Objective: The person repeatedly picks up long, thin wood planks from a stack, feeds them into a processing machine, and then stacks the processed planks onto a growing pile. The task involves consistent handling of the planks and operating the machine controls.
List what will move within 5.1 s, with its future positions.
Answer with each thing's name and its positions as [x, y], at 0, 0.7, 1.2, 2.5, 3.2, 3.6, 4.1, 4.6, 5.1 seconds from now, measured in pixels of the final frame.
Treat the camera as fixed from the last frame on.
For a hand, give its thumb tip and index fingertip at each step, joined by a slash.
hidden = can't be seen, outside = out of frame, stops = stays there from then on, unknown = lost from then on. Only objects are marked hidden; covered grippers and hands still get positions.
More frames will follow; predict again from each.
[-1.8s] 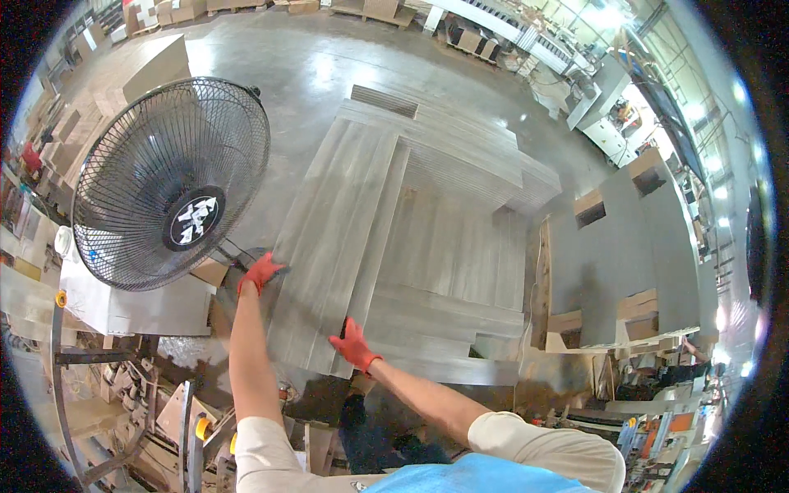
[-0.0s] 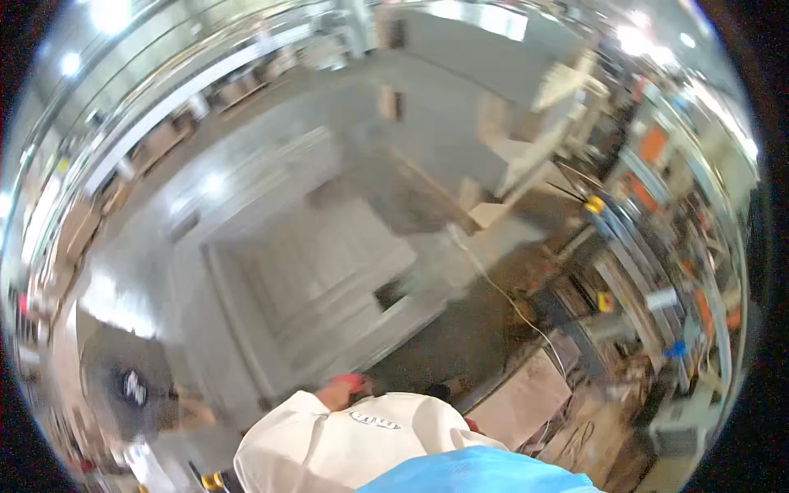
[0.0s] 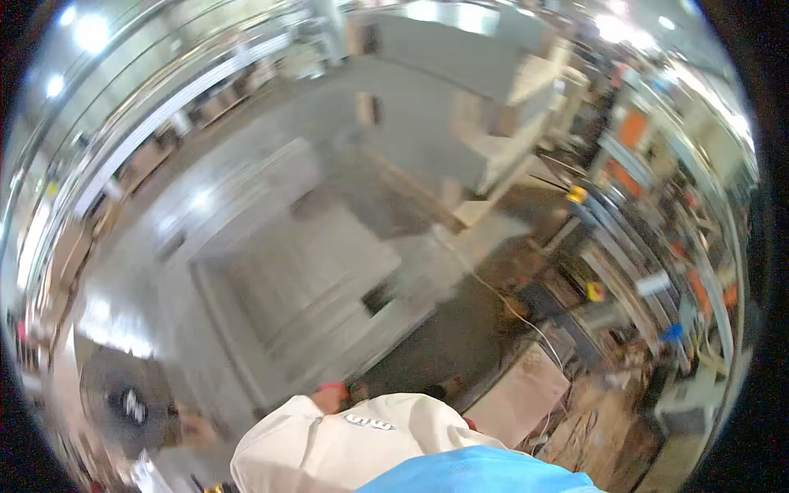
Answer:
long grey wood plank: hidden hidden [544, 13] [579, 74] [580, 195] [595, 202] [594, 193] [590, 187] [592, 187]
short white push board: [652, 283] [652, 283] [652, 283] [652, 283] [648, 292] [638, 293] [637, 275] [638, 270] [638, 278]
left hand: [350, 396]/[349, 393] [440, 318]/[439, 311] [521, 80]/[520, 78] [578, 83]/[577, 78] [540, 170]/[550, 157] [553, 179]/[560, 167] [559, 174]/[561, 162] stops
right hand: [455, 421]/[453, 421] [579, 265]/[581, 259] [594, 226]/[594, 232] [596, 227]/[597, 229] [635, 293]/[637, 301] [625, 299]/[629, 301] [626, 287]/[635, 291] [630, 283]/[637, 287] [639, 289]/[636, 288]

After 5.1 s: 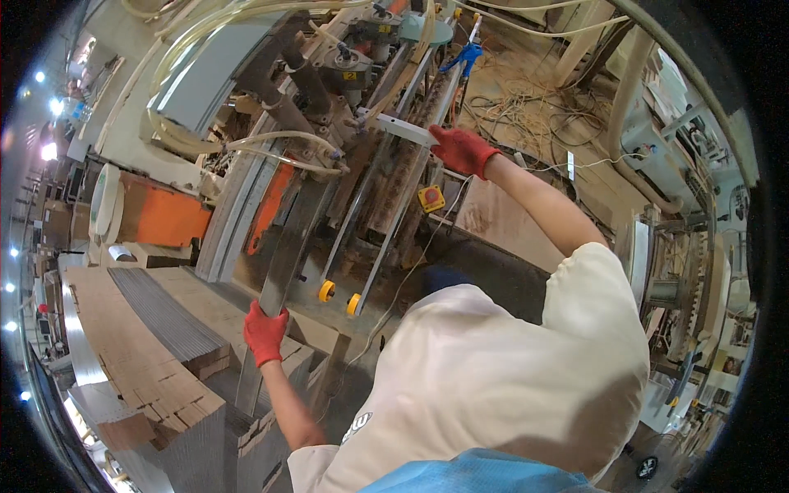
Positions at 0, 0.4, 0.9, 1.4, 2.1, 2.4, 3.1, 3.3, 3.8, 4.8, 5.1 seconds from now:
long grey wood plank: [291, 246] [290, 236] [289, 235] [290, 237] [293, 240] [291, 237] [283, 240] [281, 241] [277, 247] [438, 338] [439, 393]
short white push board: [409, 132] [400, 131] [400, 131] [401, 130] [405, 132] [405, 132] [398, 130] [395, 131] [424, 119] [436, 115] [436, 115]
left hand: [283, 308]/[263, 307] [277, 308]/[259, 309] [276, 310]/[260, 309] [275, 305]/[255, 302] [277, 308]/[260, 307] [276, 308]/[257, 305] [271, 307]/[251, 299] [270, 309]/[250, 303] [272, 314]/[251, 307] [466, 447]/[467, 462] [533, 395]/[535, 414]
right hand: [434, 135]/[427, 137] [428, 147]/[431, 144] [424, 147]/[430, 144] [428, 149]/[428, 140] [431, 150]/[436, 145] [429, 140]/[434, 151] [422, 141]/[423, 147] [421, 149]/[417, 144] [435, 142]/[433, 141] [411, 293]/[409, 289] [412, 336]/[386, 332]

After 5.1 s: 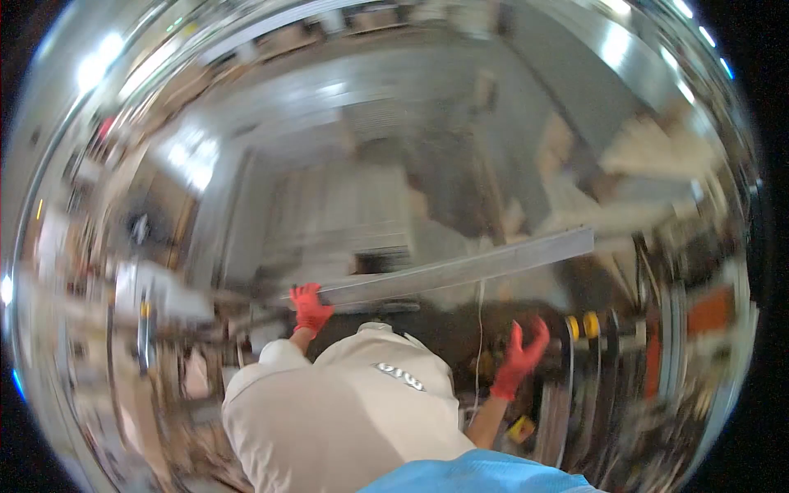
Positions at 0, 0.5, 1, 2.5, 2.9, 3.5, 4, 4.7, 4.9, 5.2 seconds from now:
long grey wood plank: [438, 274] [262, 227] [230, 217] hidden hidden hidden hidden hidden hidden hidden
left hand: [332, 304]/[320, 287] [271, 305]/[254, 305] [235, 267]/[224, 269] [322, 420]/[349, 441] [421, 462]/[436, 474] [426, 465]/[439, 475] [423, 470]/[436, 480] outside outside outside
right hand: [517, 326]/[538, 318] [524, 338]/[548, 327] [481, 362]/[500, 343] [480, 374]/[524, 320] outside outside outside [575, 381]/[577, 377] [575, 378]/[571, 384] [577, 379]/[572, 385]

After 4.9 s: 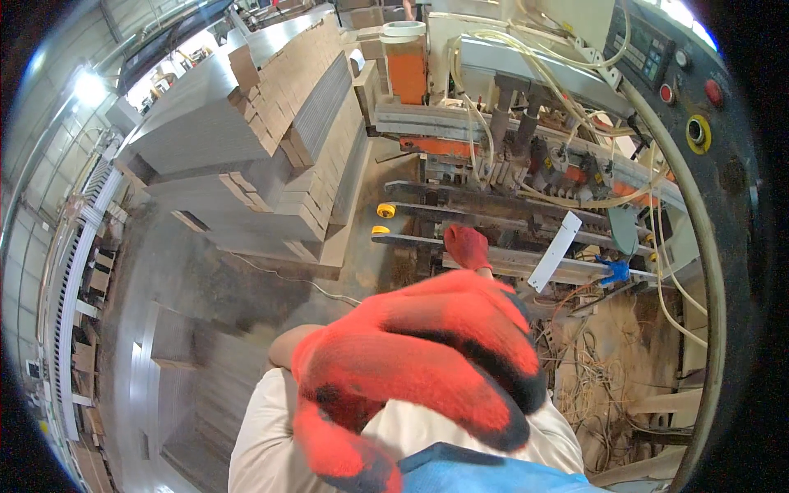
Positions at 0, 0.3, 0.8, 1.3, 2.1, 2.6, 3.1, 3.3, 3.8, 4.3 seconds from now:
long grey wood plank: [239, 59] [239, 59] [239, 59] [239, 59] [178, 5] [183, 30] [270, 68] [421, 169] [386, 237] [420, 217]
left hand: outside/[483, 447] outside/[489, 459] [253, 471]/[416, 449] [282, 24]/[254, 18] [244, 54]/[224, 56] [254, 59]/[268, 58] [323, 190]/[313, 179] [320, 228]/[307, 217] [318, 239]/[317, 222] [333, 221]/[338, 201]
right hand: [446, 232]/[453, 236] [446, 231]/[452, 236] [449, 236]/[455, 234] [459, 238]/[464, 242] [452, 239]/[460, 245] [456, 239]/[461, 242] [416, 214]/[427, 185] [427, 215]/[459, 172] [498, 264]/[488, 247] [537, 268]/[562, 266]

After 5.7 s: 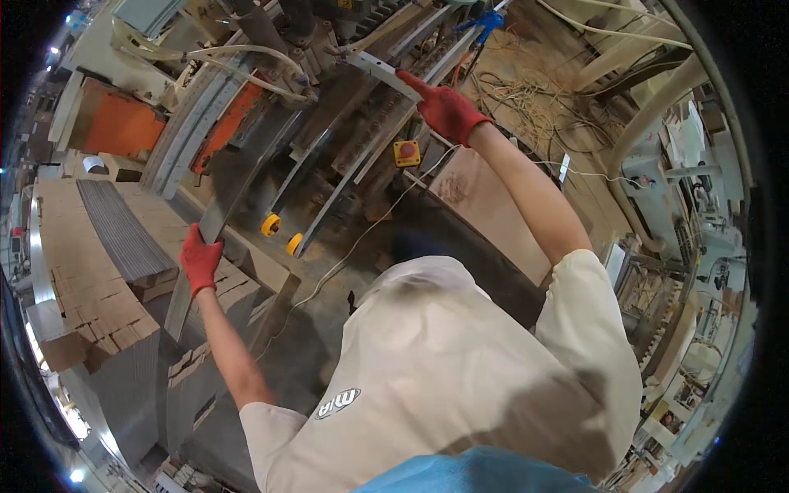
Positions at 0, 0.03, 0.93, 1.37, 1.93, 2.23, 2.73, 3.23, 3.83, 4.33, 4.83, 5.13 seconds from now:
long grey wood plank: [250, 160] [251, 159] [248, 163] [247, 162] [247, 168] [248, 167] [243, 169] [249, 155] [256, 149] [321, 239] [382, 338] [398, 357]
short white push board: [386, 75] [386, 75] [388, 75] [386, 75] [388, 75] [387, 75] [386, 77] [386, 77] [400, 65] [422, 66] stops
left hand: [218, 237]/[203, 228] [217, 236]/[204, 229] [216, 237]/[202, 230] [216, 235]/[200, 224] [216, 237]/[200, 228] [217, 238]/[202, 231] [218, 238]/[200, 228] [217, 235]/[198, 216] [221, 239]/[204, 222] [305, 331]/[280, 332] [406, 450]/[409, 465] [485, 407]/[479, 426]
right hand: [425, 107]/[403, 73] [425, 107]/[402, 73] [424, 111]/[398, 74] [413, 95]/[416, 91] [417, 108]/[418, 88] [418, 108]/[418, 87] [412, 92]/[414, 99] [409, 104]/[406, 84] [426, 100]/[428, 75] [422, 109]/[427, 94] [343, 230]/[340, 237] [337, 289]/[332, 290]

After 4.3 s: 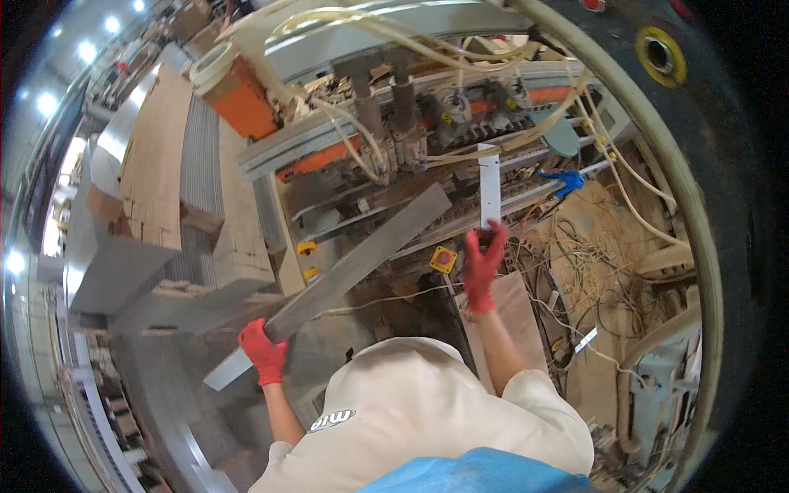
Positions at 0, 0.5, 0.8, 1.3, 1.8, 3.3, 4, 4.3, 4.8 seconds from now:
long grey wood plank: [339, 281] [328, 378] [335, 405] outside outside hidden hidden hidden hidden
left hand: [281, 335]/[263, 321] [284, 469]/[277, 480] [373, 490]/outside outside outside [358, 398]/[347, 390] [164, 279]/[165, 282] [89, 184]/[75, 200] [96, 192]/[82, 206]
right hand: [468, 234]/[480, 223] [355, 286]/[350, 290] [324, 324]/[320, 322] [320, 417]/[318, 416] [319, 441]/[318, 439] [356, 310]/[356, 298] [390, 232]/[393, 228] [392, 235]/[392, 228] [396, 236]/[397, 231]

